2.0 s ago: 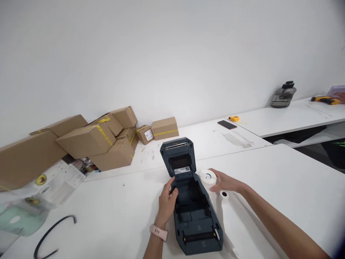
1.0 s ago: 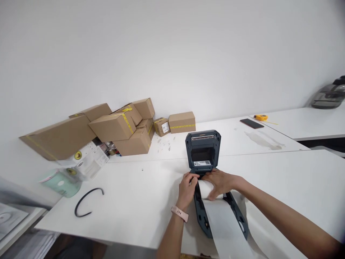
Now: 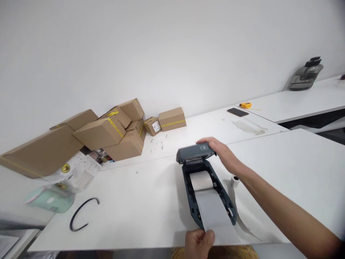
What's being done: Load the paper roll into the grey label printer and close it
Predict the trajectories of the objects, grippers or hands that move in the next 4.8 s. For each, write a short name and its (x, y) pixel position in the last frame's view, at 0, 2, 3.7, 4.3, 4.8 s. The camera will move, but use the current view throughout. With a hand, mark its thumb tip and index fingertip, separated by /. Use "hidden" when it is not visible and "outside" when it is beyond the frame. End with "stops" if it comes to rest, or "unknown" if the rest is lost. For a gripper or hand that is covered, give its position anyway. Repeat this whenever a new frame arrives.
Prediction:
right hand: (209, 141)/(198, 143) (238, 225)/(223, 202) (233, 214)/(229, 190) (198, 131)/(196, 125) (202, 167)/(197, 162)

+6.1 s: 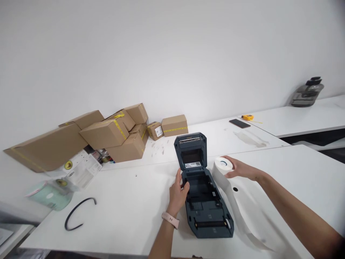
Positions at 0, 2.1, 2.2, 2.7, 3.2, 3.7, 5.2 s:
small white paper roll: (235, 192) hidden hidden (201, 194) stops
left hand: (188, 181)/(180, 168) (191, 188)/(192, 180) (191, 200)/(195, 186) (210, 232)/(217, 240) (208, 245)/(216, 246) (211, 252)/(210, 241) (220, 235)/(231, 256)

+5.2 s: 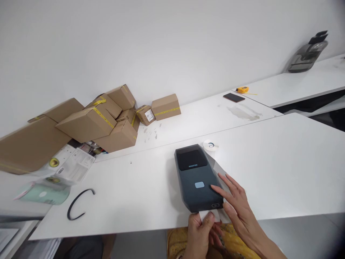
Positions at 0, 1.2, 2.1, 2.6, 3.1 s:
small white paper roll: (192, 177) (192, 177) (194, 172) (194, 176) (221, 162)
left hand: (212, 211)/(222, 224) (165, 171)/(163, 159) (183, 165)/(179, 156) (179, 165)/(175, 152) (179, 165)/(177, 153)
right hand: (223, 202)/(212, 187) (205, 164)/(202, 141) (195, 158)/(189, 159) (195, 174)/(192, 172) (222, 167)/(211, 156)

